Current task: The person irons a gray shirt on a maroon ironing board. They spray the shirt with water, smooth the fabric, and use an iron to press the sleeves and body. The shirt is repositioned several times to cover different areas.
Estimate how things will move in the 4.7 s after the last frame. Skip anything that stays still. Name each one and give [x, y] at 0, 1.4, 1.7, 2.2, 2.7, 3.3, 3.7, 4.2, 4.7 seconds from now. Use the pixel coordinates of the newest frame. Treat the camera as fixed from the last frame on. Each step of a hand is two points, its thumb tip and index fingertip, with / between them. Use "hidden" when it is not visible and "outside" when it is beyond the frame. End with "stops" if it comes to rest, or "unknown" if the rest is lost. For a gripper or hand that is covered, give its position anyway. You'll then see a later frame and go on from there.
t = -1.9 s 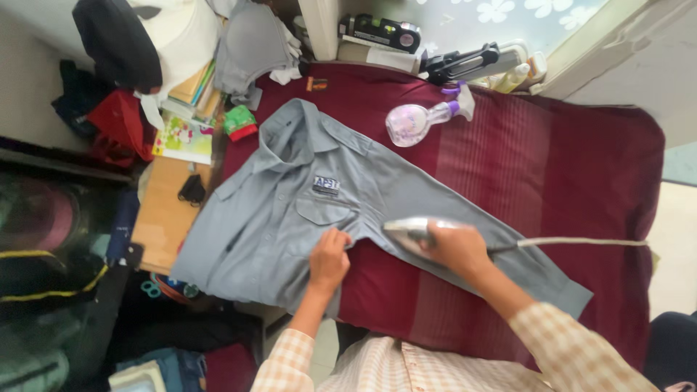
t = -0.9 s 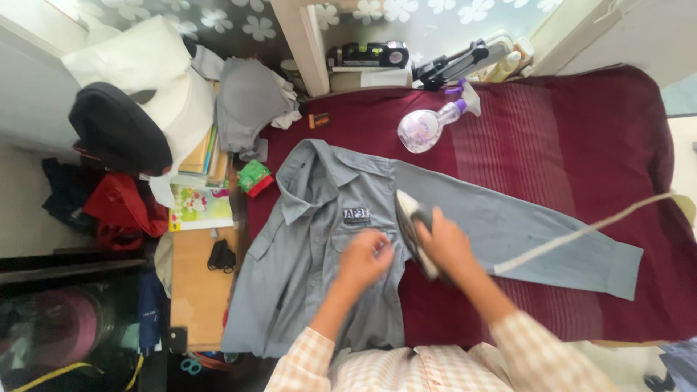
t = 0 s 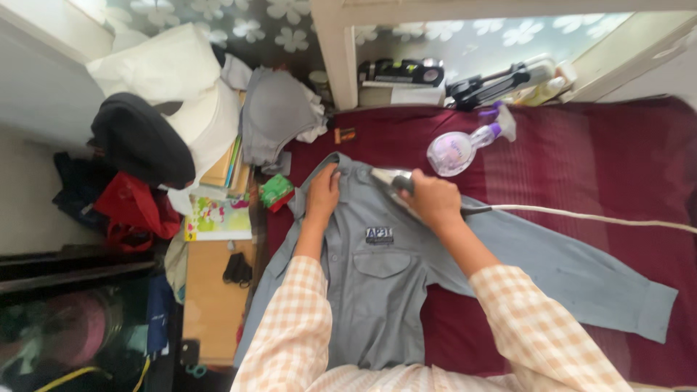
corded clothes iron: [412, 193] [478, 236] [479, 262] [452, 246] [448, 239] [448, 261] [457, 227] [548, 272] [519, 230]
left hand: [336, 173]/[334, 163] [416, 233]/[410, 202] [411, 230]/[405, 198] [414, 238]/[412, 215] [429, 320]/[418, 317] [427, 318]/[417, 316] [437, 272]/[431, 270] [456, 226]/[448, 193] [419, 183]/[410, 171]
right hand: [400, 194]/[416, 186] [473, 240]/[486, 230] [473, 262]/[488, 254] [447, 233]/[460, 232] [444, 228]/[462, 229] [443, 252]/[462, 254] [451, 213]/[468, 218] [551, 251]/[566, 265] [508, 227]/[531, 223]

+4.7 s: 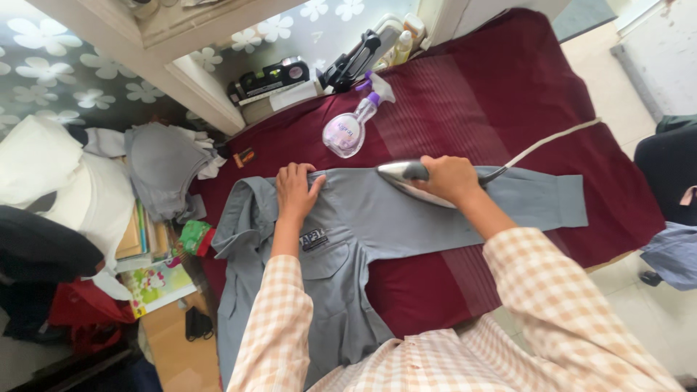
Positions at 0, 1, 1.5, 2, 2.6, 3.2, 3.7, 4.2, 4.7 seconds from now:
corded clothes iron: [423, 182] [416, 224] [423, 240] [410, 201] [395, 180] [415, 232] [455, 209] [543, 199] [552, 200]
right hand: [412, 184]/[430, 172] [407, 230]/[414, 222] [416, 248]/[424, 237] [404, 203]/[414, 191] [384, 187]/[394, 174] [405, 233]/[423, 226] [457, 201]/[475, 199] [554, 188]/[575, 194] [558, 193]/[582, 191]

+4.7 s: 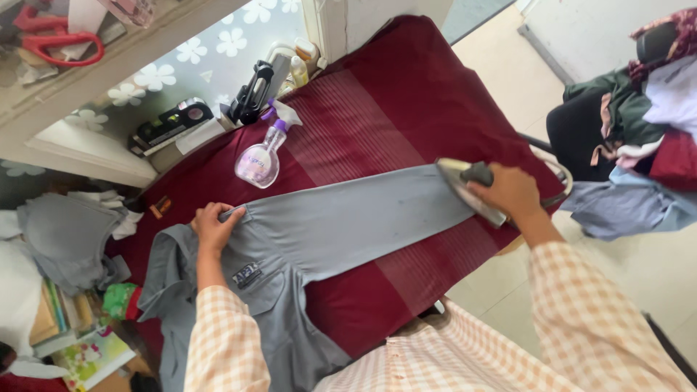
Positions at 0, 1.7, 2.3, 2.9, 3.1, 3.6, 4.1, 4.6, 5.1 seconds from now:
gray long-sleeved shirt: [266, 280] outside [228, 318] [225, 319] [228, 308] [221, 306] [243, 328] [235, 325] [234, 323]
corded clothes iron: [477, 189] [416, 145] stops
clear spray bottle with purple nozzle: [264, 155] [264, 155] [264, 155] [264, 155] [264, 155] [264, 155] [264, 155] [264, 155] [275, 181]
right hand: [470, 186]/[490, 178] [413, 94]/[402, 92] [457, 223]/[446, 219] [452, 225]/[451, 224] [451, 225]/[449, 225] [452, 192]/[451, 193] [462, 221]/[446, 208] [444, 202]/[446, 191] [406, 230]/[401, 217]

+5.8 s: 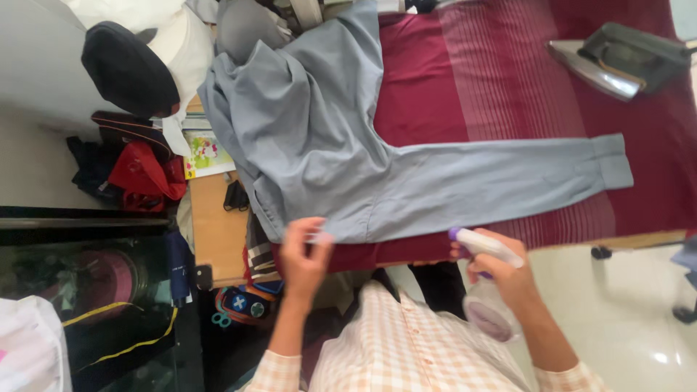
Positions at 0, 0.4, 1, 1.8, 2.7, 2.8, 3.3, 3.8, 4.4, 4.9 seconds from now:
gray long-sleeved shirt: [348, 152] [348, 152] [348, 152] [348, 152] [348, 152] [348, 152] [348, 152] [330, 162] [334, 162] [337, 158]
corded clothes iron: [615, 62] [615, 62] [615, 62] [501, 176] [429, 177] [429, 180] [422, 179] [413, 200] [347, 227] [348, 236]
clear spray bottle with purple nozzle: [488, 292] [590, 308] [538, 124] [417, 89] stops
left hand: [328, 237]/[322, 223] [321, 196]/[321, 190] [550, 153]/[540, 96] [439, 186]/[432, 152] [362, 249]/[355, 213] [362, 249]/[355, 213] [361, 230]/[353, 204] [321, 181]/[321, 173] [276, 241]/[269, 243] [274, 254]/[275, 241]
right hand: [481, 263]/[465, 246] [596, 261]/[587, 242] [575, 96]/[580, 57] [494, 169]/[515, 164] [414, 181]/[435, 174] [413, 180]/[433, 171] [404, 178]/[425, 170] [398, 210]/[414, 198] [332, 235]/[340, 222] [335, 242]/[339, 225]

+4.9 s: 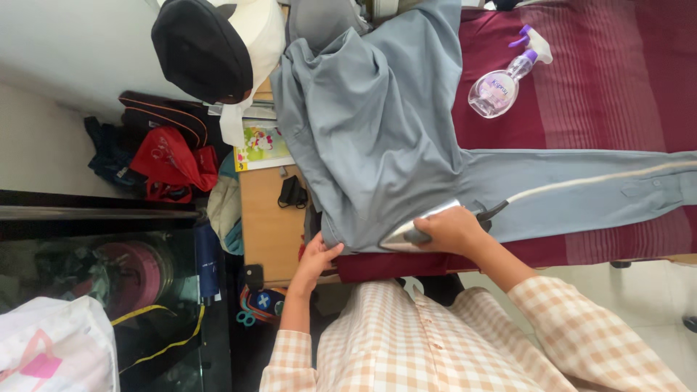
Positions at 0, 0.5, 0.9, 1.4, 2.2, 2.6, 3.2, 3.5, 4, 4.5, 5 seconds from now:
corded clothes iron: [428, 231] [421, 232] [417, 221] [452, 225] [455, 188] [511, 184] [505, 177] [479, 195] [529, 203] [493, 196] [489, 193]
left hand: [342, 243]/[340, 229] [344, 244]/[339, 234] [343, 242]/[337, 235] [354, 235]/[338, 219] [393, 253]/[391, 249] [434, 224]/[426, 190] [434, 221]/[421, 186] [428, 210]/[414, 179] [464, 197]/[465, 169] stops
right hand: [418, 237]/[421, 218] [405, 239]/[413, 224] [404, 234]/[415, 221] [433, 229]/[446, 218] [436, 197]/[448, 187] [492, 192]/[510, 183] [483, 187]/[501, 177] [458, 201]/[474, 194] [523, 191]/[541, 200] [489, 173]/[504, 182] [487, 178]/[502, 188]

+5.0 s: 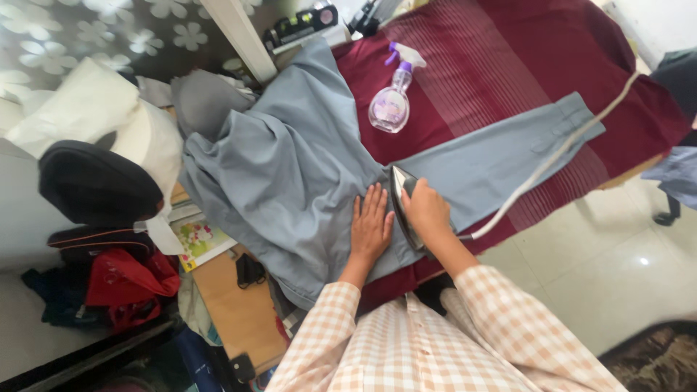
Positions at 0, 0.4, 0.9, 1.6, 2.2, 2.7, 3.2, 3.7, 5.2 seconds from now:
corded clothes iron: [409, 207] [421, 222] [427, 216] [492, 159] [509, 144] [485, 155] [534, 133] [496, 152] outside
left hand: [392, 213]/[384, 190] [392, 213]/[386, 190] [406, 202]/[396, 177] [426, 176]/[408, 149] [419, 170]/[408, 148] [416, 169]/[405, 147] [412, 165]/[403, 146] [392, 152]/[405, 146] [432, 160]/[415, 146]
right hand: [404, 192]/[422, 194] [420, 209]/[439, 212] [427, 203]/[446, 201] [488, 148]/[508, 149] [501, 137]/[520, 138] [488, 145]/[506, 144] [527, 127]/[544, 127] [482, 158]/[498, 147] outside

